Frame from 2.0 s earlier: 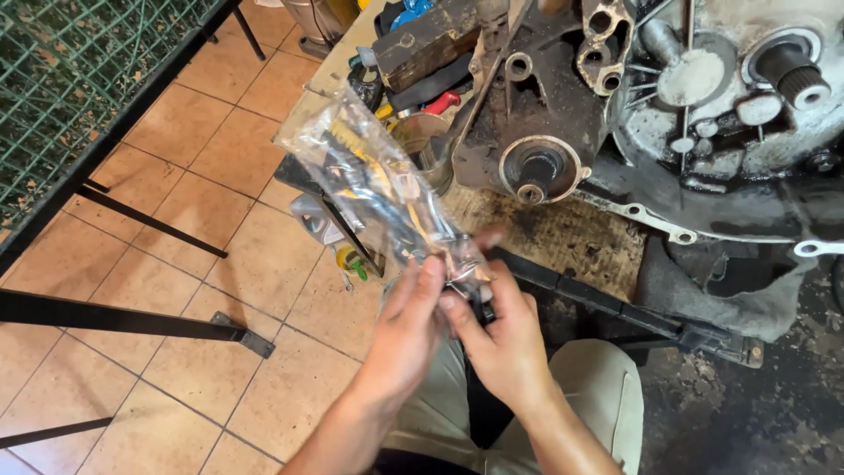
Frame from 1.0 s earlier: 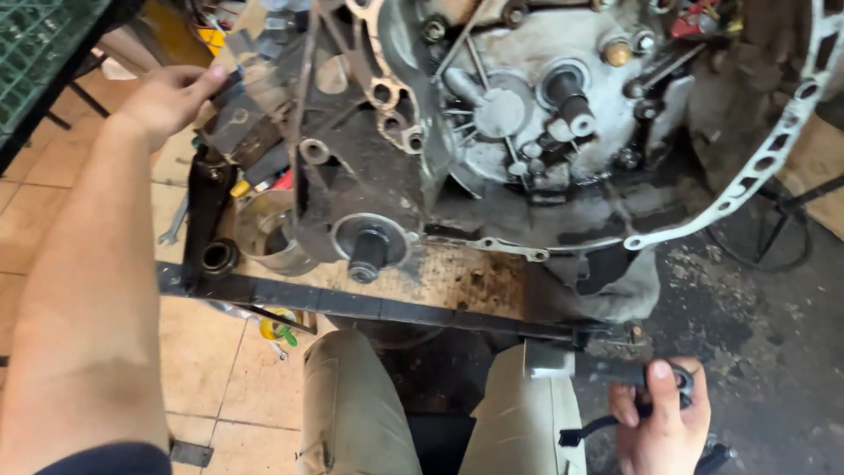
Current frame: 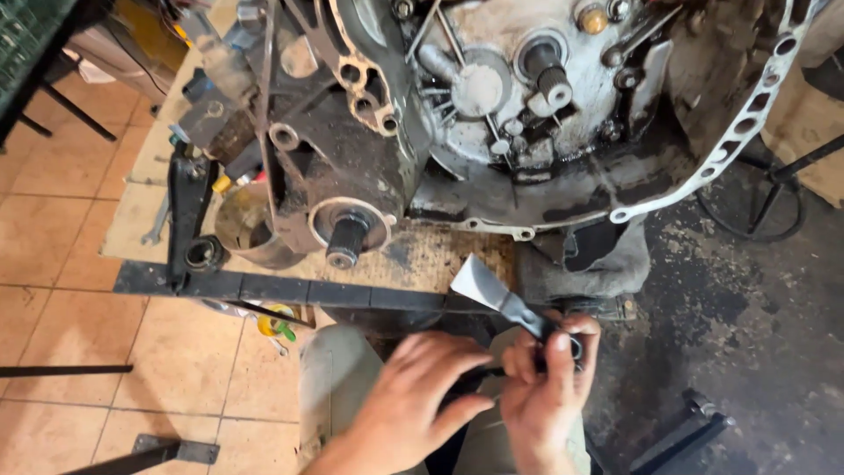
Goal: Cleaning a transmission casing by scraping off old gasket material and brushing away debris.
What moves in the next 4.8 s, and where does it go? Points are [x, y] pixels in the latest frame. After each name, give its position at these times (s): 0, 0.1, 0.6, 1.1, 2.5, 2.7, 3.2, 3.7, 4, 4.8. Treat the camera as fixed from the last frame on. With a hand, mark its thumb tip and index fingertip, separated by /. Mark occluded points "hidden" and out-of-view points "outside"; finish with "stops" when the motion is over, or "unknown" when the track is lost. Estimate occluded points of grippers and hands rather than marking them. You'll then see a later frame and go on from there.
black-handled metal scraper: [520, 311] [519, 306] [652, 259] [708, 174] [691, 169] [687, 172] [705, 185] [690, 209] [680, 213] [701, 186]
small black wire brush: [485, 372] [485, 368] [480, 301] [476, 250] [469, 251] stops
left hand: [495, 406]/[488, 359] [504, 382]/[496, 364] [475, 312]/[484, 289] [448, 268]/[455, 252] [425, 241]/[444, 247] [427, 241]/[444, 247] [423, 241]/[442, 253] [424, 243]/[443, 248] stops
right hand: [559, 341]/[567, 336] [560, 338]/[566, 336] [697, 297]/[703, 284] [760, 154]/[763, 143] [736, 136]/[736, 144] [736, 143]/[744, 149] [753, 171]/[759, 155] [710, 211]/[740, 193] [701, 206]/[736, 194] [743, 169]/[757, 154]

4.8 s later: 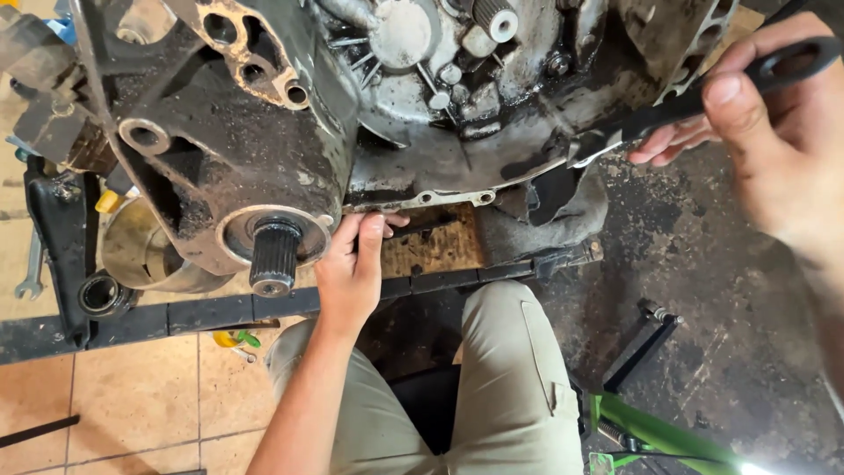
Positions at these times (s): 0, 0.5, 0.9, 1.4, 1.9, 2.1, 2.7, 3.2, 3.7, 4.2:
black-handled metal scraper: [666, 112] [655, 92] [641, 95] [635, 86] [605, 75] [600, 72] [598, 82] [602, 76] stops
right hand: [713, 86]/[722, 66] [694, 47]/[698, 59] [678, 43]/[686, 59] [673, 22]/[663, 20] [629, 0]/[642, 40] [616, 22]/[641, 45] [612, 52]/[633, 106] [614, 39]/[625, 65] [606, 50]/[633, 96] [601, 45]/[629, 103]

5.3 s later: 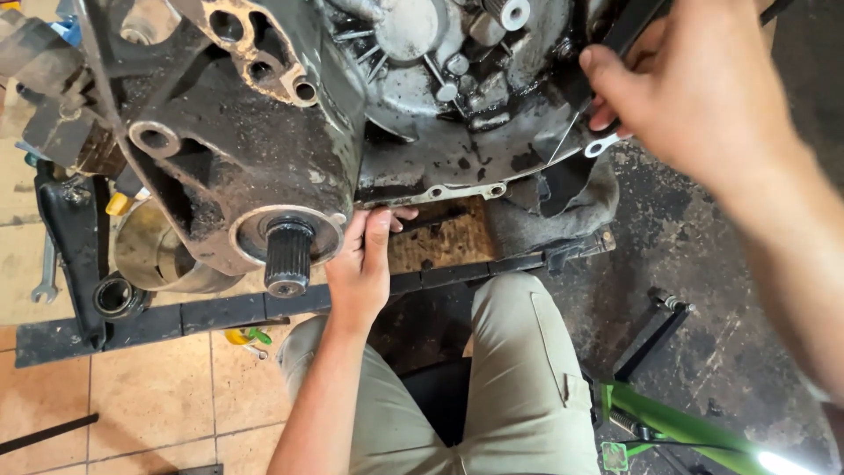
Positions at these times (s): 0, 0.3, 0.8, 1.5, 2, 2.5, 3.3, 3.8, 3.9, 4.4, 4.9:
black-handled metal scraper: [587, 77] [595, 84] [597, 83] [596, 96] [560, 117] [606, 62] [599, 58] [585, 73] [614, 74] [759, 13] [685, 157]
right hand: [593, 54]/[632, 9] [595, 54]/[638, 76] [590, 61]/[648, 48] [607, 61]/[681, 25] [571, 89]/[639, 8] [617, 34]/[656, 61] [609, 29]/[632, 48] [604, 35]/[639, 53] [624, 27]/[664, 40] [710, 18]/[760, 8] [748, 200]/[713, 183]

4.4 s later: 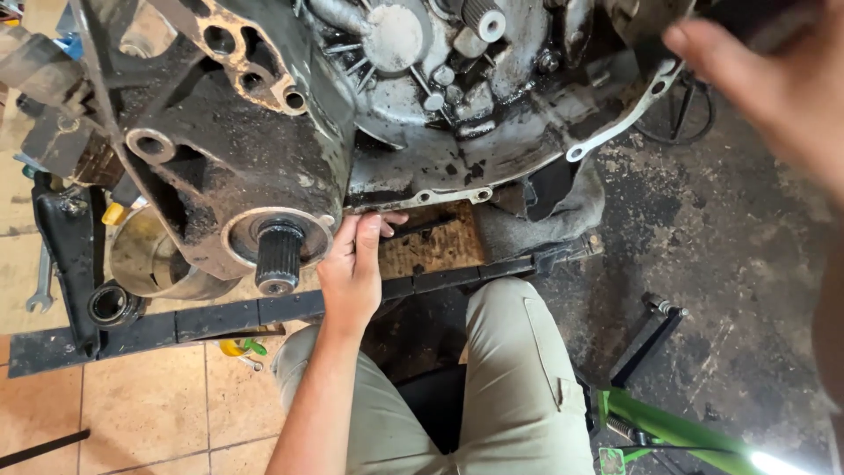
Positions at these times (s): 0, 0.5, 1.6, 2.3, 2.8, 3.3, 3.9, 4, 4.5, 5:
black-handled metal scraper: [725, 20] [660, 156] [645, 142] [646, 150] [667, 136] [638, 158] [646, 170] [678, 147] [667, 141] [649, 132]
right hand: [680, 24]/[726, 15] [720, 195]/[687, 180] [687, 161]/[660, 158] [669, 176]/[659, 136] [678, 173]/[673, 128] [658, 197]/[657, 156] [671, 212]/[665, 164] [686, 198]/[678, 150] [675, 193]/[666, 145] [663, 180]/[654, 138]

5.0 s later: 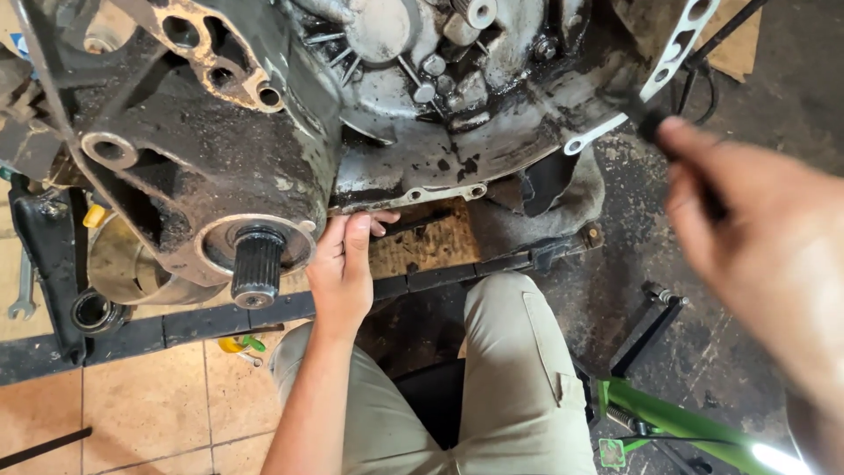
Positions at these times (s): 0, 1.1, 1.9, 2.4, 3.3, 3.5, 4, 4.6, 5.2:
black-handled metal scraper: [654, 125] [634, 144] [666, 112] [635, 65] [630, 30] [614, 73] [616, 68] [629, 74] [625, 62]
right hand: [669, 177]/[660, 132] [662, 190]/[645, 195] [694, 159]/[679, 116] [646, 112]/[640, 76] [646, 62]/[637, 41] [635, 92]/[620, 62] [649, 92]/[635, 57] [664, 93]/[645, 61] [659, 86]/[640, 49]

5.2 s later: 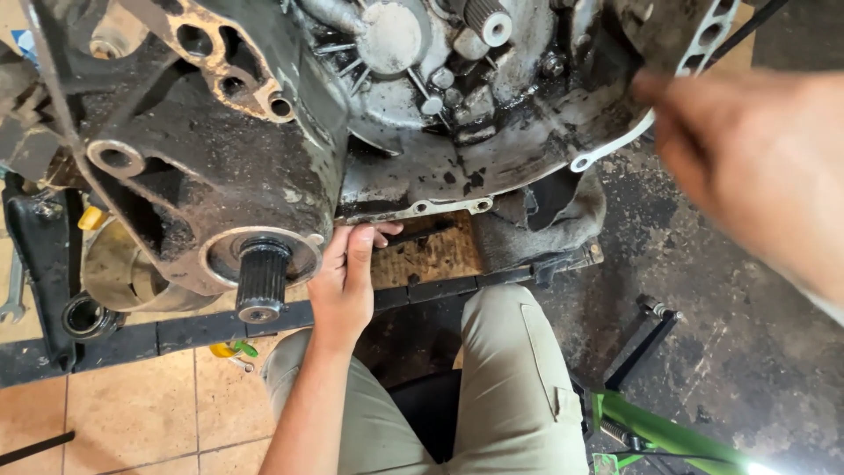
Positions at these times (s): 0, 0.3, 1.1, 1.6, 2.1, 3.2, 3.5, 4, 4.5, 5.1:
black-handled metal scraper: [633, 75] [639, 47] [630, 48] [647, 33] [620, 103] [607, 100] [591, 108] [610, 113] [581, 143] [506, 269]
small black wire brush: [421, 235] [421, 235] [421, 235] [421, 235] [421, 235] [421, 235] [421, 235] [421, 235] [421, 235] [389, 241]
left hand: [365, 234]/[391, 233] [363, 233]/[388, 238] [364, 232]/[390, 233] [364, 232]/[392, 231] [363, 233]/[388, 237] [360, 232]/[387, 234] [361, 231]/[389, 231] [361, 231]/[384, 237] [358, 228]/[380, 237] [353, 276]/[351, 256]
right hand: [667, 100]/[647, 63] [662, 107]/[635, 68] [660, 84]/[650, 44] [662, 72]/[645, 41] [628, 135]/[636, 88] [605, 107]/[612, 78] [595, 121]/[597, 83] [632, 153]/[614, 100] [604, 197]/[600, 132] [529, 295]/[518, 264]

